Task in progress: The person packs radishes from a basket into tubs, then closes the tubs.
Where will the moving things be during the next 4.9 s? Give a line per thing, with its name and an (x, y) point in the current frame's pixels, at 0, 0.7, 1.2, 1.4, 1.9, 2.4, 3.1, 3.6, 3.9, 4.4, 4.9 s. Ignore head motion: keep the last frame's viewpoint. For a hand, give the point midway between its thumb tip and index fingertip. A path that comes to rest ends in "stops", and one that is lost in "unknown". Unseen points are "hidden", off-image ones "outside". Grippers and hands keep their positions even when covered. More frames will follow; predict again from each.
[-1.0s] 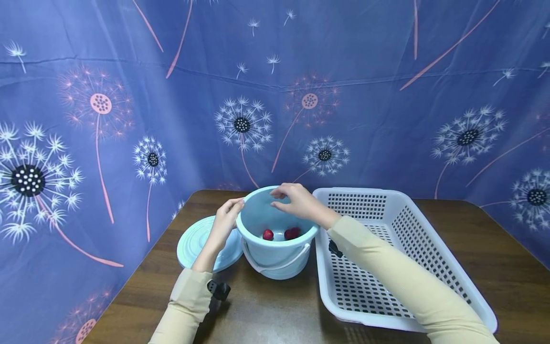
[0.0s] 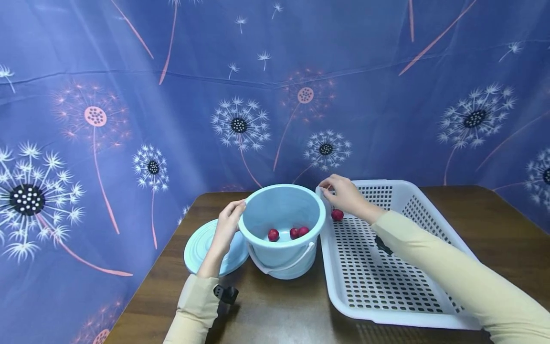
red radish: (337, 215) (336, 215) (339, 216) (339, 217) (341, 218) (340, 216) (341, 204) (336, 193) (330, 184) (313, 182) (291, 191)
right hand: (327, 189) (341, 213) (345, 218) (344, 220) (347, 222) (346, 222) (347, 208) (341, 194) (335, 186) (316, 183) (295, 193)

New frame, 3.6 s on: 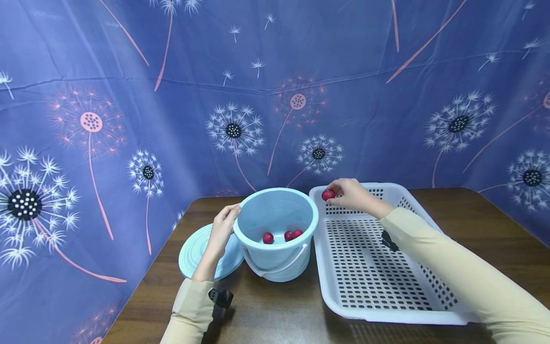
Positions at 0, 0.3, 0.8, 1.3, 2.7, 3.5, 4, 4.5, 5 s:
red radish: (328, 195) (323, 186) (306, 185) (285, 193) hidden hidden hidden hidden hidden
left hand: (244, 207) (243, 207) (244, 207) (244, 207) (244, 206) (244, 206) (216, 215) (196, 236) (186, 243)
right hand: (333, 197) (328, 188) (309, 186) (289, 196) (272, 203) (275, 194) (261, 192) (225, 211) (203, 225)

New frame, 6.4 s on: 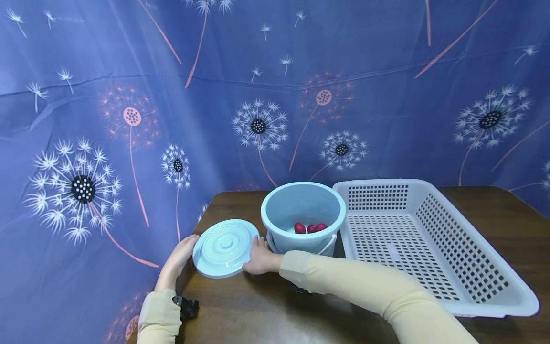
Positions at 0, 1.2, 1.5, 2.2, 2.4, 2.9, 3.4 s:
light blue tub lid: (226, 247) (218, 232) (218, 223) (249, 199) (264, 195) (292, 196) (302, 207)
left hand: (199, 238) (192, 235) (196, 230) (216, 211) (226, 207) (253, 204) (265, 208)
right hand: (253, 254) (237, 232) (232, 219) (274, 179) (293, 174) (329, 177) (343, 196)

